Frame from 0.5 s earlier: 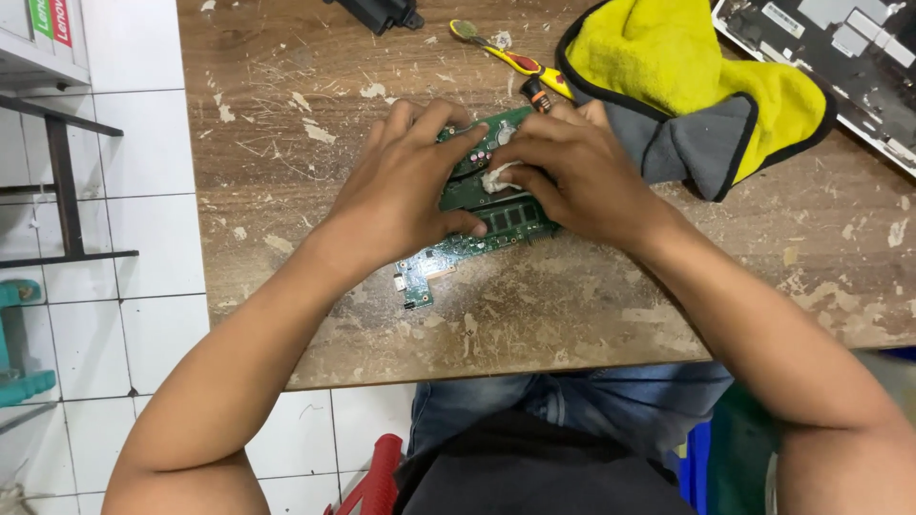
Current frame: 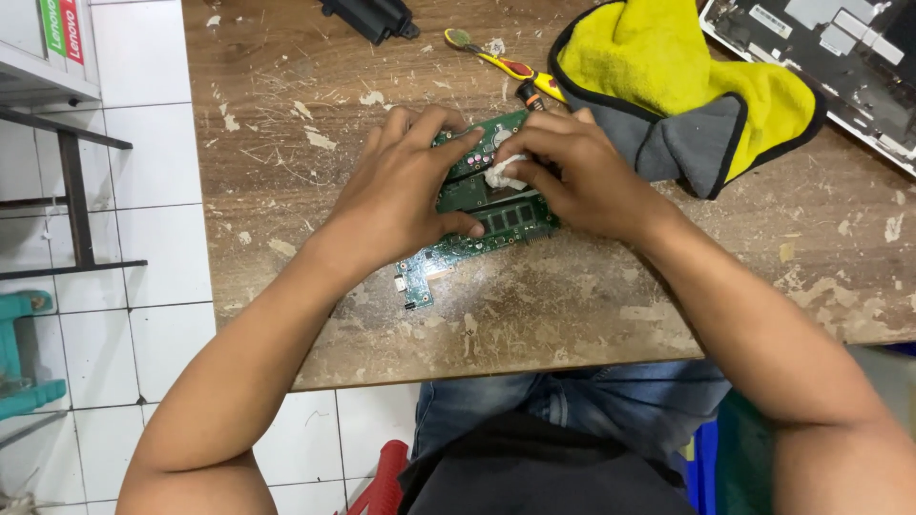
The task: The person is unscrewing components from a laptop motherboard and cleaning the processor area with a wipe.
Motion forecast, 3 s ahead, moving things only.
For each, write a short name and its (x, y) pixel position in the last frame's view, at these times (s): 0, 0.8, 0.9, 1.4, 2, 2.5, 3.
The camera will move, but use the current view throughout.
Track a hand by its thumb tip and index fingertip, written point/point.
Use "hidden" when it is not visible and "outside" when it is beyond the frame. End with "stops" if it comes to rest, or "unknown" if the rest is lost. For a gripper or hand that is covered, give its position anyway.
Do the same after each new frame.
crumpled white wipe: (502, 173) (489, 192) (489, 191) (482, 181) (492, 180) (495, 189) (534, 155)
right hand: (505, 168)/(498, 163) (493, 188)/(485, 184) (496, 188)/(487, 185) (486, 184)/(486, 175) (498, 178)/(497, 168) (506, 186)/(498, 182) (549, 159)/(547, 144)

